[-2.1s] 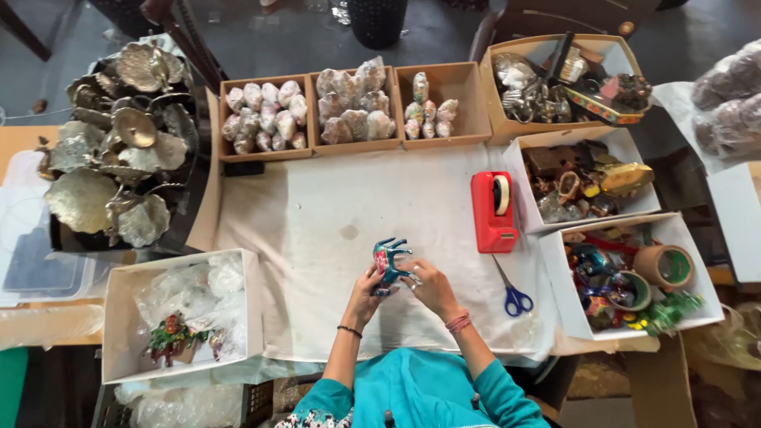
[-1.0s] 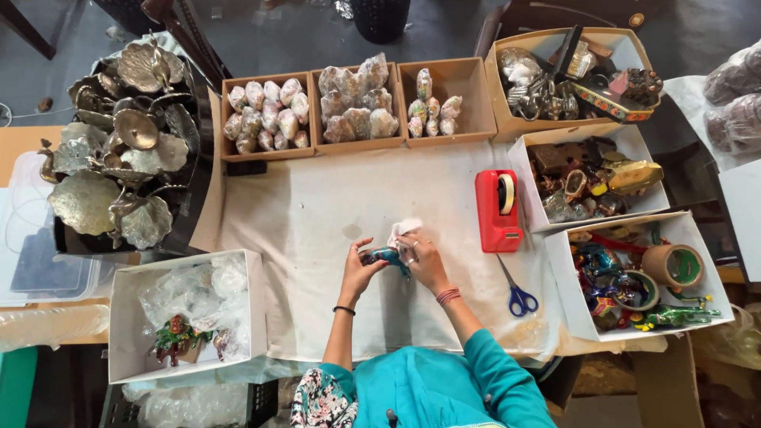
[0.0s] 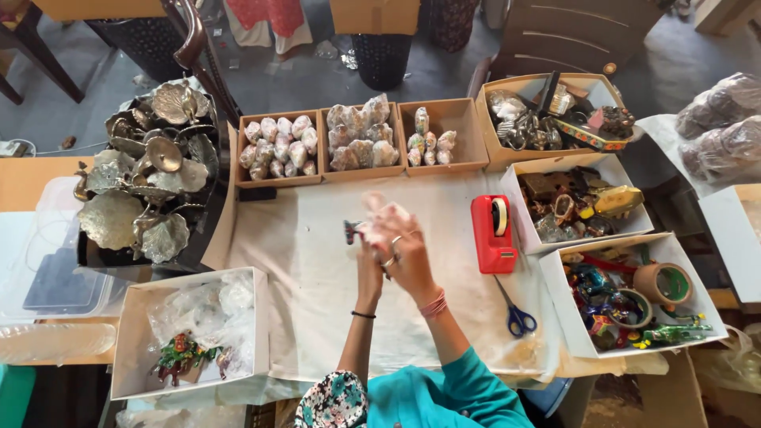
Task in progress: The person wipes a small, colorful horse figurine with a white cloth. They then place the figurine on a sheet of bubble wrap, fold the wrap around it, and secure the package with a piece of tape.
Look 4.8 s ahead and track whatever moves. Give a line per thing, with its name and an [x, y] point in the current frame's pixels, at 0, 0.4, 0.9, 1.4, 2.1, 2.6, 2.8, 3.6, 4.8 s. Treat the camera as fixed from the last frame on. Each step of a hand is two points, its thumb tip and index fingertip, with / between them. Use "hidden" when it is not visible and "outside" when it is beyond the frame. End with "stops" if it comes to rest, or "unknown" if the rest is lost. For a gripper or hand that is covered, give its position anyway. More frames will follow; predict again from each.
teal painted horse figurine: [371, 235] [375, 237] [371, 238] [381, 243] [385, 244] [383, 248] [389, 250] [397, 244] [385, 245]
white cloth: [383, 219] [383, 226] [384, 227] [390, 240] [397, 242] [402, 235] [399, 244] [407, 251] [404, 236]
left hand: [370, 239]/[387, 248] [373, 240]/[391, 254] [367, 239]/[384, 255] [383, 241]/[394, 247] [382, 244]/[397, 258] [365, 241]/[388, 261] [385, 246]/[392, 266] [397, 245]/[402, 266] [363, 237]/[390, 263]
right hand: [382, 236]/[382, 231] [395, 241]/[387, 228] [391, 247]/[383, 226] [396, 242]/[391, 229] [396, 246]/[394, 230] [415, 231]/[404, 234] [405, 242]/[402, 235] [412, 234]/[410, 236] [416, 234]/[410, 226]

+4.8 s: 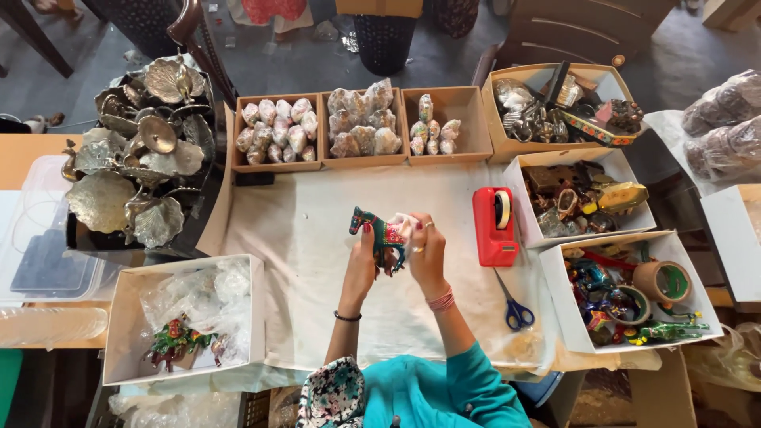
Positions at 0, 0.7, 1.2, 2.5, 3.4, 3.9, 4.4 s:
teal painted horse figurine: [385, 234] [380, 227] [356, 221] [361, 223] [345, 227] [332, 225] [350, 223]
white cloth: [404, 226] [408, 233] [416, 223] [402, 234] [391, 240] [393, 233] [415, 248]
left hand: [363, 225]/[389, 252] [350, 224]/[381, 247] [323, 225]/[363, 233] [330, 226]/[369, 214] [321, 229]/[356, 224] [306, 230]/[346, 226] [320, 230]/[370, 222]
right hand: [418, 224]/[411, 215] [415, 219]/[411, 218] [436, 211]/[426, 208] [405, 225]/[400, 226] [428, 225]/[430, 205] [401, 231]/[400, 234] [432, 235]/[432, 244]

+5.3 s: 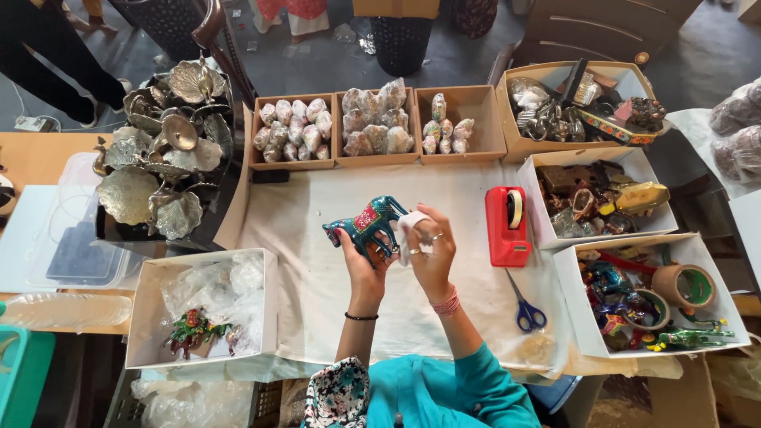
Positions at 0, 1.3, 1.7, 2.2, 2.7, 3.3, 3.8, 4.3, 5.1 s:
teal painted horse figurine: [369, 222] [373, 226] [384, 224] [380, 223] [387, 224] [388, 227] [394, 227] [396, 224] [405, 229]
white cloth: [411, 233] [412, 231] [426, 237] [437, 230] [427, 229] [426, 229] [432, 227] [433, 225] [439, 216]
left hand: [336, 231]/[374, 227] [343, 236]/[378, 229] [350, 233]/[390, 235] [346, 231]/[386, 238] [355, 231]/[395, 239] [356, 227]/[394, 245] [363, 227]/[400, 240] [363, 221]/[398, 240] [373, 225]/[407, 248]
right hand: [403, 229]/[409, 223] [413, 229]/[421, 225] [420, 230]/[427, 227] [434, 229]/[437, 222] [429, 225]/[434, 203] [431, 222]/[432, 216] [433, 224]/[437, 216] [437, 220]/[443, 211] [448, 215]/[451, 209]

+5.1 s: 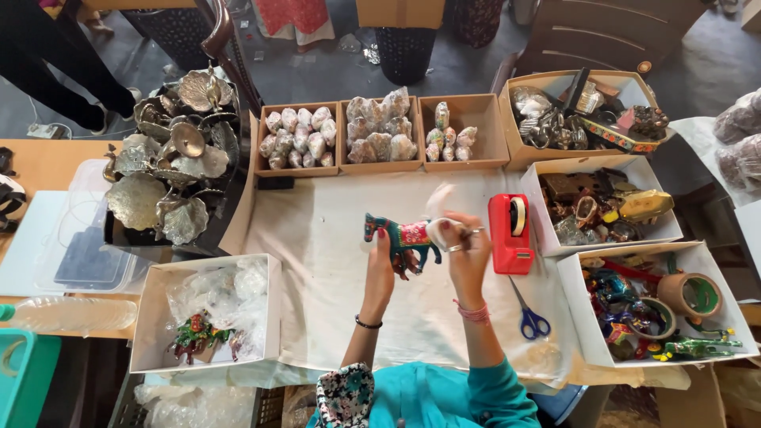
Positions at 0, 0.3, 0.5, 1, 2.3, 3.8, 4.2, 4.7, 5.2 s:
teal painted horse figurine: [408, 235] [410, 242] [399, 240] [397, 238] [392, 233] [380, 236] [381, 237] [382, 239] [387, 246]
white cloth: [441, 222] [409, 229] [407, 230] [404, 226] [392, 217] [386, 225] [386, 229] [390, 234] [394, 241]
left hand: [376, 231]/[410, 254] [409, 241]/[418, 261] [390, 234]/[411, 255] [388, 234]/[405, 252] [398, 236]/[403, 257] [368, 229]/[390, 247] [370, 232]/[391, 244] [393, 239]/[399, 238] [384, 238]/[401, 248]
right hand: [450, 222]/[454, 216] [426, 233]/[420, 226] [420, 234]/[409, 225] [415, 235]/[406, 222] [409, 244]/[403, 220] [394, 249]/[399, 213] [390, 251]/[397, 215] [380, 264]/[389, 219] [399, 245]/[390, 221]

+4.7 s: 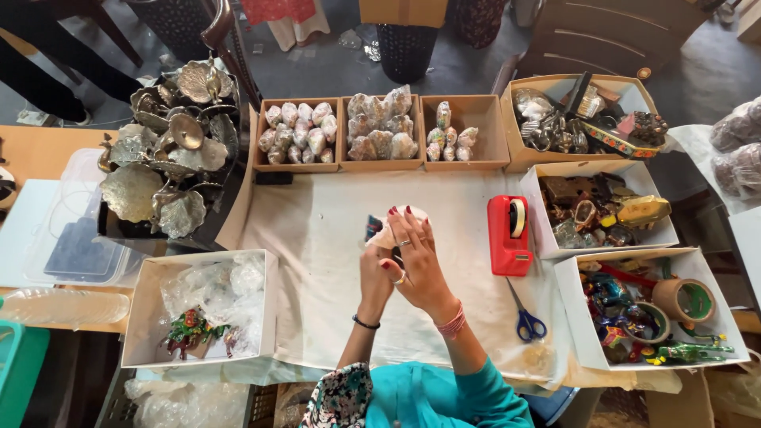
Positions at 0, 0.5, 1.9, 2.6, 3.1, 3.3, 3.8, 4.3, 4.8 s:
teal painted horse figurine: [380, 235] [386, 242] [397, 233] [382, 229] [384, 230] [386, 232] [388, 234] [382, 232] [377, 222]
white cloth: [390, 231] [393, 238] [440, 221] [439, 222] [444, 218] [437, 221] [436, 227] [412, 225] [417, 230]
left hand: [392, 235]/[398, 234] [382, 235]/[400, 245] [367, 229]/[398, 249] [348, 229]/[382, 246] [350, 230]/[384, 247] [354, 230]/[387, 248] [357, 231]/[389, 250] [352, 232]/[385, 248] [344, 227]/[382, 239]
right hand: [380, 260]/[389, 215] [399, 241]/[390, 218] [459, 218]/[459, 212] [457, 217]/[453, 209] [450, 224]/[448, 209] [439, 231]/[444, 205] [443, 219]/[453, 220] [414, 229]/[415, 220] [422, 224]/[423, 225]

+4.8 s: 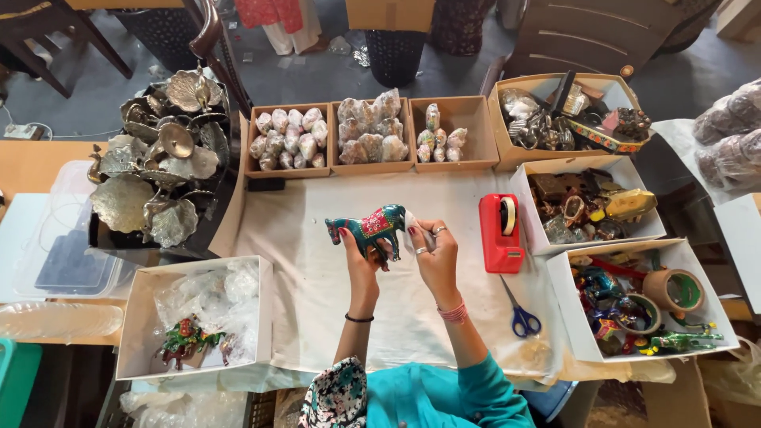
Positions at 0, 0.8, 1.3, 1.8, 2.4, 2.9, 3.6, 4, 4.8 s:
teal painted horse figurine: [372, 226] [392, 231] [368, 230] [366, 229] [367, 227] [371, 227] [379, 236] stops
white cloth: [411, 232] [425, 234] [406, 234] [406, 234] [398, 223] [391, 246] [399, 219] stops
left hand: [340, 231]/[378, 242] [361, 228]/[396, 246] [337, 240]/[369, 233] [334, 244]/[369, 237] [339, 240]/[366, 232] [343, 242]/[368, 231] [370, 235]/[388, 259] [368, 232]/[385, 253] [378, 236]/[388, 261]
right hand: [416, 226]/[418, 228] [425, 225]/[425, 226] [411, 233]/[411, 229] [408, 232]/[410, 230] [410, 228]/[411, 222] [396, 241]/[404, 235] [401, 234]/[400, 227] [401, 240]/[401, 231] [392, 245]/[393, 224]

